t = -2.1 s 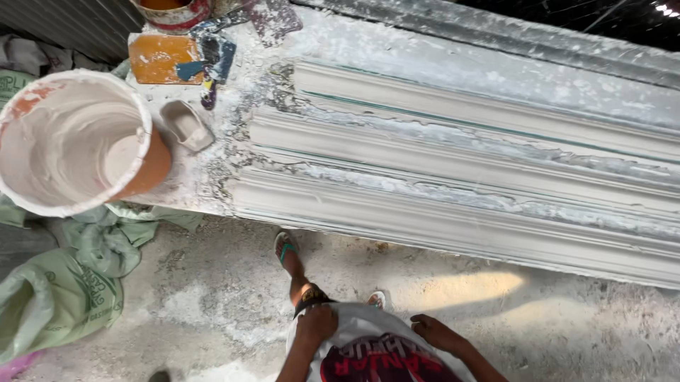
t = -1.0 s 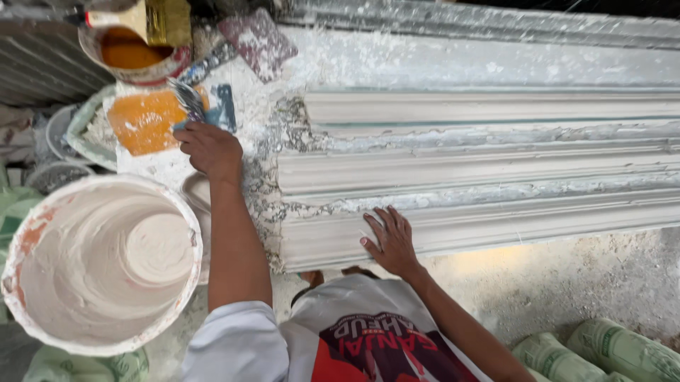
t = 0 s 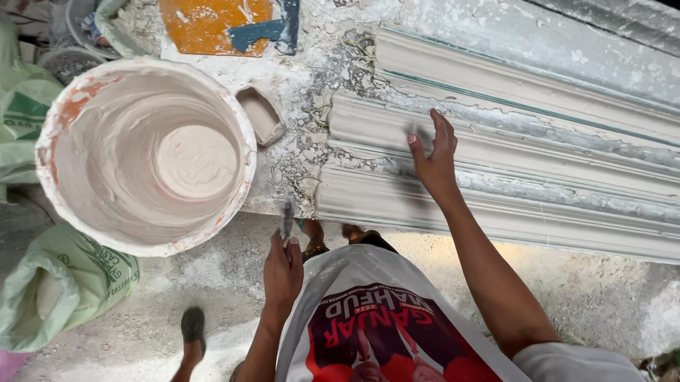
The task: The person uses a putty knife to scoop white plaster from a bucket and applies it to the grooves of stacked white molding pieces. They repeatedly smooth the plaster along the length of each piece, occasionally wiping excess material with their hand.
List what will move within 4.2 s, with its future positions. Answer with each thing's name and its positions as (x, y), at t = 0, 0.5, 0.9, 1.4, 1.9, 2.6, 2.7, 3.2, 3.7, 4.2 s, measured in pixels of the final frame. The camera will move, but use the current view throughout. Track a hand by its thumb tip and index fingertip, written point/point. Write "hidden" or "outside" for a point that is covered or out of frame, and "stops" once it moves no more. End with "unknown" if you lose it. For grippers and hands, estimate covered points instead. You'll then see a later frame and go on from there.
putty knife with purple handle: (287, 229) (283, 223) (270, 254) (303, 226) (310, 224) (312, 211) (312, 215) (313, 213) (304, 214) (313, 214)
left hand: (292, 243)/(282, 231) (277, 213)/(290, 231) (268, 247)/(276, 270) (300, 246)/(298, 223) (302, 243)/(302, 225) (307, 231)/(308, 226) (304, 237)/(305, 222) stops
right hand: (411, 140)/(425, 119) (303, 201)/(305, 190) (299, 209)/(310, 202) (312, 186)/(313, 195) (310, 176)/(302, 185) (309, 180)/(299, 184) (311, 179)/(303, 184) (306, 177)/(299, 186) (311, 183)/(301, 184) (306, 177)/(296, 187)

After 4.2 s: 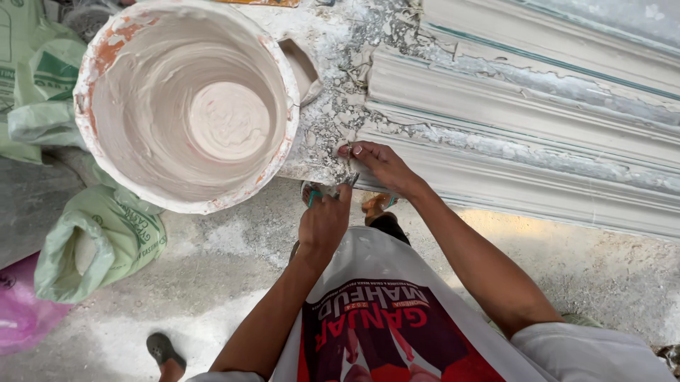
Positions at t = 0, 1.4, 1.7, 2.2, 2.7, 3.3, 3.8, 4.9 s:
putty knife with purple handle: (351, 185) (351, 183) (353, 178) (349, 183) (353, 177) (344, 176) (334, 191) (350, 173)
left hand: (337, 205)/(339, 190) (341, 204)/(342, 189) (347, 204)/(348, 190) (336, 206)/(342, 184) (348, 203)/(349, 187) (340, 197)/(334, 174) (338, 209)/(332, 189) (342, 195)/(343, 190)
right hand: (351, 144)/(339, 154) (349, 153)/(336, 151) (349, 155)/(336, 151) (352, 156)/(340, 152) (352, 152)/(338, 149) (353, 150)/(342, 149) (364, 143)/(363, 163) (380, 154)/(374, 145)

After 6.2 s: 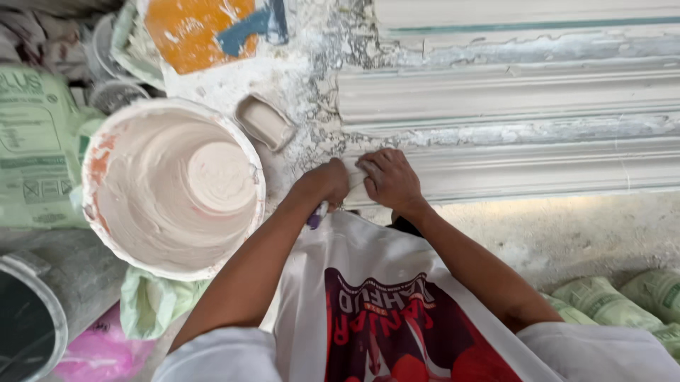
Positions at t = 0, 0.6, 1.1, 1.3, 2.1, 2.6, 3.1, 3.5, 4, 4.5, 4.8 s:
putty knife with purple handle: (325, 199) (325, 191) (326, 183) (334, 178) (378, 152) (483, 169) (496, 162) (445, 164) (414, 169) (454, 163) (433, 162)
left hand: (337, 199)/(331, 168) (335, 179)/(334, 176) (338, 173)/(337, 168) (331, 158)/(333, 148) (382, 165)/(368, 165) (469, 196)/(459, 164) (475, 171)/(470, 165) (423, 174)/(418, 168) (401, 180)/(397, 162) (440, 176)/(451, 157) (430, 165)/(448, 155)
right hand: (366, 173)/(359, 165) (368, 175)/(364, 168) (369, 172)/(363, 166) (369, 173)/(365, 169) (479, 186)/(468, 170) (508, 181)/(486, 160) (516, 167)/(493, 157) (459, 169)/(441, 160) (428, 176)/(412, 163) (527, 204)/(551, 177) (607, 185)/(670, 177)

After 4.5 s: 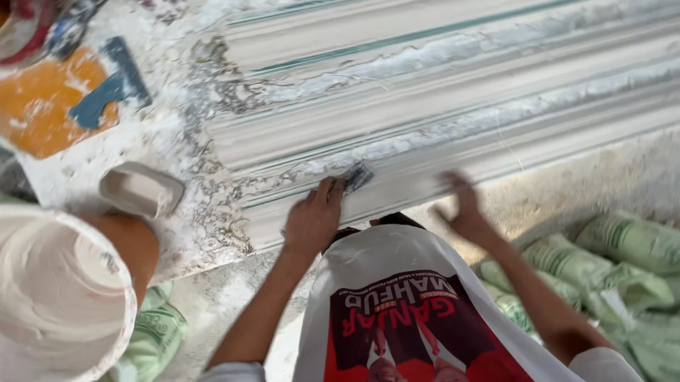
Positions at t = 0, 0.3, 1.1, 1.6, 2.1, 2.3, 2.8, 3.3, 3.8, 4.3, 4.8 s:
putty knife with purple handle: (344, 186) (326, 188) (558, 109) (670, 82) outside outside outside outside outside outside outside
left hand: (335, 201)/(340, 181) (324, 192)/(339, 178) (563, 114)/(561, 105) (672, 81)/(673, 78) outside outside outside outside outside outside outside
right hand: (430, 207)/(447, 175) (501, 170)/(553, 151) (533, 175)/(545, 152) outside outside outside outside outside outside outside outside

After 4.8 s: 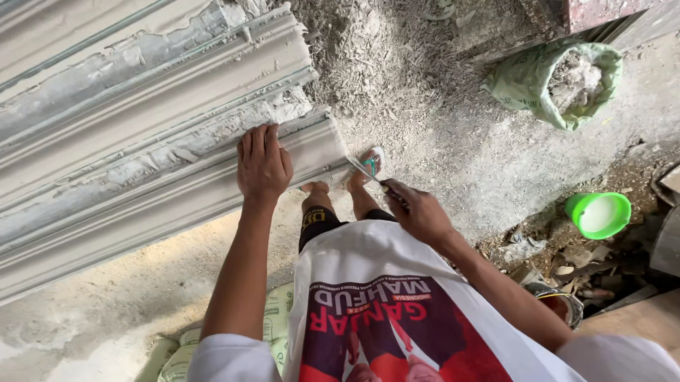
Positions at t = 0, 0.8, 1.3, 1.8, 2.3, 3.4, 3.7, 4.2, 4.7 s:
putty knife with purple handle: (380, 183) (405, 189) (385, 189) (403, 177) (382, 177) (382, 118) (372, 99) (339, 75) (330, 36)
left hand: (275, 142)/(277, 126) (273, 145)/(275, 128) (276, 147)/(277, 131) (273, 148)/(274, 130) (271, 148)/(274, 130) (200, 61)/(188, 37) (191, 50)/(184, 37) (193, 51)/(193, 38) (193, 53)/(194, 39)
right hand: (388, 201)/(384, 184) (404, 204)/(401, 184) (390, 207)/(385, 191) (407, 196)/(403, 177) (380, 186)/(375, 169) (387, 140)/(384, 118) (377, 118)/(375, 102) (329, 86)/(326, 71) (334, 52)/(330, 40)

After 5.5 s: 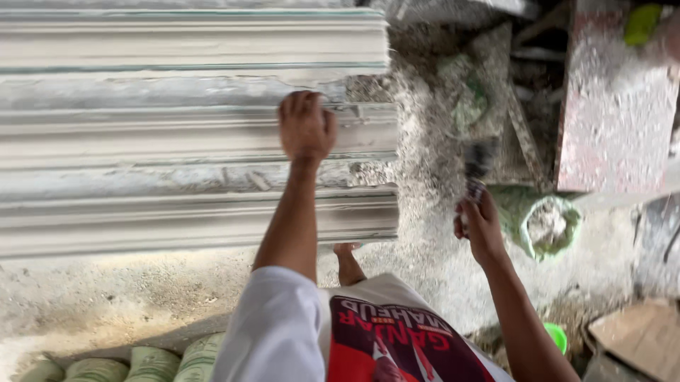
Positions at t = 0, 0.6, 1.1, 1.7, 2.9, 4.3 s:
putty knife with purple handle: (475, 183) (145, 322) (90, 312) (156, 270) (232, 260) (298, 260)
left hand: (324, 113)/(321, 100) (136, 330)/(155, 300) (97, 337)/(97, 316) (139, 285)/(148, 273) (217, 285)/(227, 262) (287, 276)/(290, 262)
right hand: (466, 198)/(464, 189) (184, 364)/(175, 315) (207, 234)/(196, 202) (364, 217)/(372, 188) (369, 217)/(375, 193) (375, 205)/(380, 200)

